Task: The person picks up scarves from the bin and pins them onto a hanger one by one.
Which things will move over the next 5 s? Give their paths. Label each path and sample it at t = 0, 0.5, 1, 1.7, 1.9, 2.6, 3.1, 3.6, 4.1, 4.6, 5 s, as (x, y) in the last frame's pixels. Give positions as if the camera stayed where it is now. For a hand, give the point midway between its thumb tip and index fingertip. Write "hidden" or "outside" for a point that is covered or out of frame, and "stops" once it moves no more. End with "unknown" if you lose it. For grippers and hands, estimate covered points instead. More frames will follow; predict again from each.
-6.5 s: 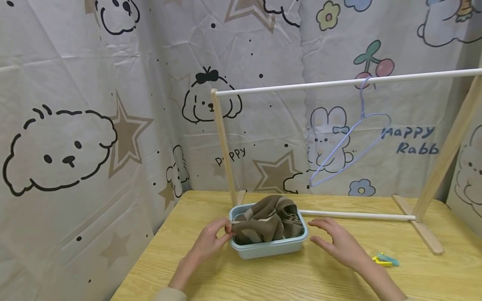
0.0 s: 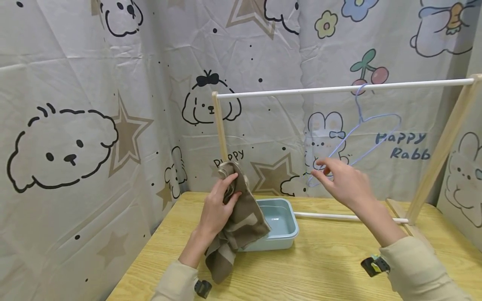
brown plaid scarf: (240, 220) (240, 220) (241, 222) (235, 196) (239, 192) (248, 190) (247, 187) (266, 188) (292, 215) (295, 228) (302, 238)
light purple wire hanger: (357, 141) (354, 144) (355, 145) (356, 136) (353, 147) (360, 148) (353, 143) (327, 148) (303, 169) (305, 165) (269, 196)
left hand: (239, 183) (237, 184) (238, 190) (219, 154) (222, 150) (225, 145) (222, 140) (240, 134) (280, 160) (293, 172) (305, 186)
right hand: (311, 167) (317, 182) (325, 184) (349, 179) (363, 176) (406, 168) (426, 156) (404, 166) (380, 186) (378, 191) (351, 206)

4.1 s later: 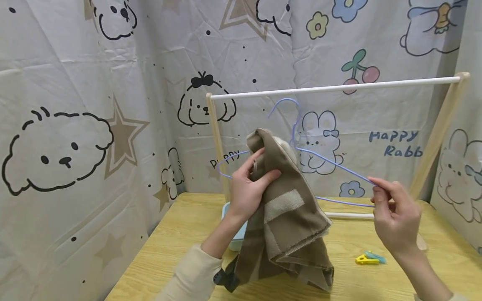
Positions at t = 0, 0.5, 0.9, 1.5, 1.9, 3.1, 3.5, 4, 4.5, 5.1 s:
brown plaid scarf: (285, 213) (289, 225) (295, 236) (290, 228) (285, 231) (280, 245) (287, 250) (287, 248) (293, 249) (288, 241)
light purple wire hanger: (296, 167) (298, 163) (263, 195) (264, 195) (268, 191) (244, 197) (254, 191) (255, 187) (251, 184) (267, 180)
left hand: (272, 159) (286, 170) (298, 185) (281, 177) (267, 161) (298, 189) (294, 215) (281, 220) (289, 220) (247, 210)
right hand: (369, 182) (369, 188) (342, 203) (338, 213) (338, 214) (315, 219) (323, 213) (334, 202) (329, 203) (346, 200)

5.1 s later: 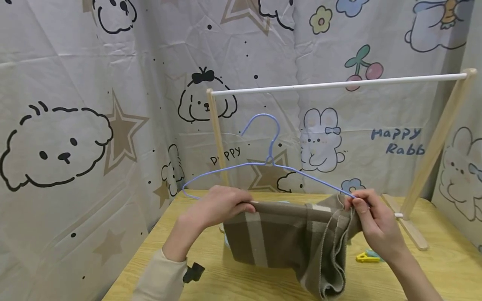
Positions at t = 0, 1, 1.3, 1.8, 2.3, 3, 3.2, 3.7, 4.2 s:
brown plaid scarf: (290, 239) (265, 245) (267, 249) (271, 240) (296, 246) (302, 241) (302, 244) (302, 249) (298, 244)
light purple wire hanger: (269, 177) (265, 181) (254, 183) (254, 174) (280, 172) (296, 168) (293, 174) (293, 180) (294, 180)
left hand: (249, 208) (304, 218) (321, 221) (306, 214) (269, 210) (232, 180) (226, 178) (226, 184) (229, 183)
right hand: (349, 199) (340, 203) (330, 202) (332, 199) (360, 195) (375, 192) (375, 193) (371, 193) (366, 192)

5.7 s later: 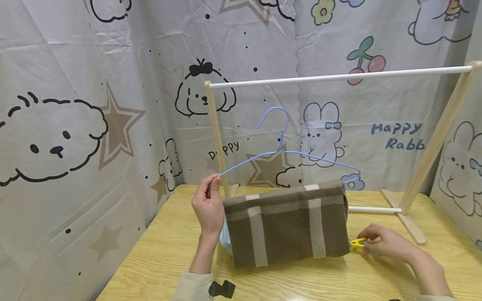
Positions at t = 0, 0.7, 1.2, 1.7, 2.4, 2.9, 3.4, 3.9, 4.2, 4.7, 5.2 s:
light purple wire hanger: (284, 164) (285, 166) (287, 167) (289, 168) (290, 168) (292, 167) (292, 167) (291, 165) (294, 167) (294, 167) (289, 165)
yellow clothespin: (359, 243) (366, 206) (362, 194) (335, 188) (286, 184) (263, 189) (242, 196) (237, 200) (239, 201) (238, 200) (236, 198)
right hand: (356, 241) (364, 206) (367, 194) (339, 189) (287, 184) (263, 188) (243, 192) (235, 195) (237, 196) (238, 193) (275, 201)

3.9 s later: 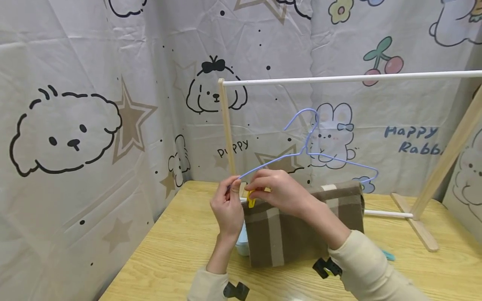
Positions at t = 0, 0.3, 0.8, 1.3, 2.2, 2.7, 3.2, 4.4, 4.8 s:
light purple wire hanger: (305, 166) (308, 168) (309, 168) (303, 166) (294, 162) (297, 164) stops
teal clothespin: (389, 256) (389, 256) (389, 256) (389, 256) (389, 256) (389, 256) (389, 256) (380, 248) (383, 234)
right hand: (248, 194) (249, 195) (250, 193) (288, 202) (353, 213) (362, 220) (366, 237) (366, 244) (367, 229)

